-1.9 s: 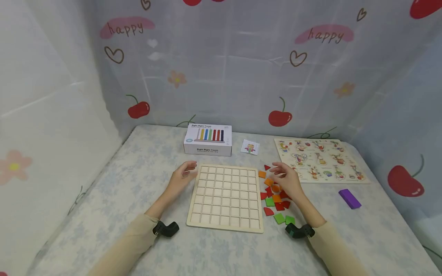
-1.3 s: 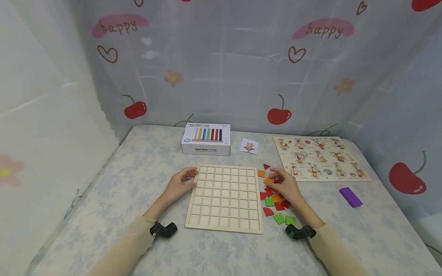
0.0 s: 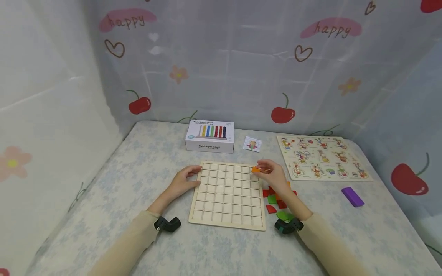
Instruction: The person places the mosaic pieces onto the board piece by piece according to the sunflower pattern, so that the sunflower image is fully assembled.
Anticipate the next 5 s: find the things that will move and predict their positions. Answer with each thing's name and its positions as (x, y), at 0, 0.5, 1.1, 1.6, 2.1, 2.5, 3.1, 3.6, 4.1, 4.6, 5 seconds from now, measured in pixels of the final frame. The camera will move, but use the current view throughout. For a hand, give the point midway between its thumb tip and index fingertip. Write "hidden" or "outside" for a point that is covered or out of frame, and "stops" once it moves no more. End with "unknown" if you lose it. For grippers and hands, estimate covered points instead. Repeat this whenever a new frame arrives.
orange square tile: (255, 169) (230, 171) (230, 174) stops
red triangle tile: (269, 165) (269, 165) (269, 165) (269, 165) (269, 165) (269, 165) (269, 164) (255, 162) (226, 168) (225, 172) (224, 172)
right hand: (257, 168) (231, 169) (230, 172) (231, 171) (258, 155) (270, 160) (270, 161) (255, 159) (225, 166) (221, 170) (222, 170)

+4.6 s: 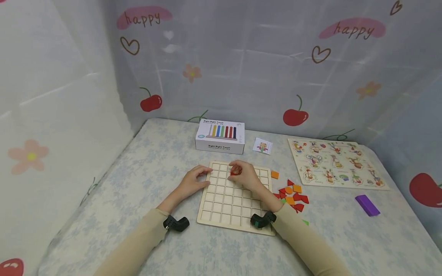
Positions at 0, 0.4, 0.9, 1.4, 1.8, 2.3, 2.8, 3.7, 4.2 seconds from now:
right hand: (230, 171) (231, 171) (231, 171) (233, 170) (233, 169) (234, 169) (254, 163) (292, 177) (291, 178)

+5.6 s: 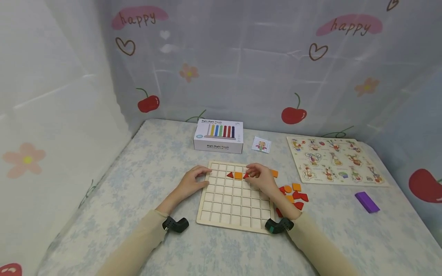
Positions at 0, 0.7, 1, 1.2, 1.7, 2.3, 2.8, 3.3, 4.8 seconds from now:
orange square tile: (274, 173) (274, 173) (274, 173) (274, 173) (274, 174) (274, 174) (271, 171) (244, 182) (228, 182)
right hand: (247, 173) (247, 173) (247, 173) (248, 172) (271, 167) (275, 172) (271, 170) (243, 181) (241, 175)

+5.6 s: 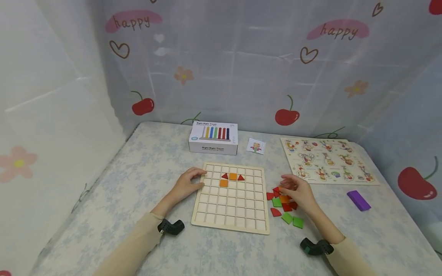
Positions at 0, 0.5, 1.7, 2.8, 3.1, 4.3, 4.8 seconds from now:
orange round tile: (283, 189) (283, 188) (236, 181) (232, 184) stops
orange square tile: (290, 187) (290, 187) (290, 187) (290, 187) (290, 187) (291, 186) (282, 183)
right hand: (282, 182) (284, 186) (237, 181) (235, 183) (237, 180) (294, 182) (285, 180)

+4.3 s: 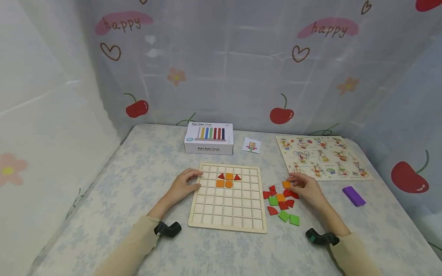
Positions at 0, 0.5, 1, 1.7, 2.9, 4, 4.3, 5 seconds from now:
orange square tile: (287, 184) (278, 181) (241, 183) (239, 184) stops
right hand: (290, 180) (281, 179) (244, 180) (242, 181) (259, 173) (276, 184) stops

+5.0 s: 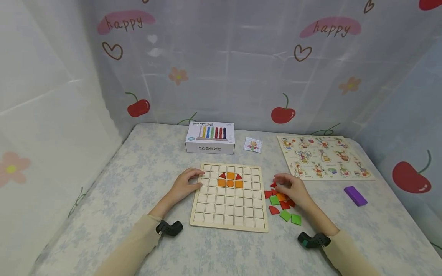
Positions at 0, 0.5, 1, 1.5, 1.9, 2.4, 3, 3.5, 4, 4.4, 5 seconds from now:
red triangle tile: (274, 185) (274, 183) (269, 182) (239, 191) (239, 192) (238, 192) (238, 192) (238, 192) (238, 192) (238, 192) hidden
red triangle tile: (274, 192) (274, 192) (274, 192) (274, 192) (274, 192) (274, 192) (274, 192) (274, 192) (274, 190) (271, 186) (224, 189)
right hand: (276, 181) (276, 181) (270, 181) (240, 189) (240, 189) (241, 189) (268, 186) (273, 187) (274, 187) (270, 184) (223, 187)

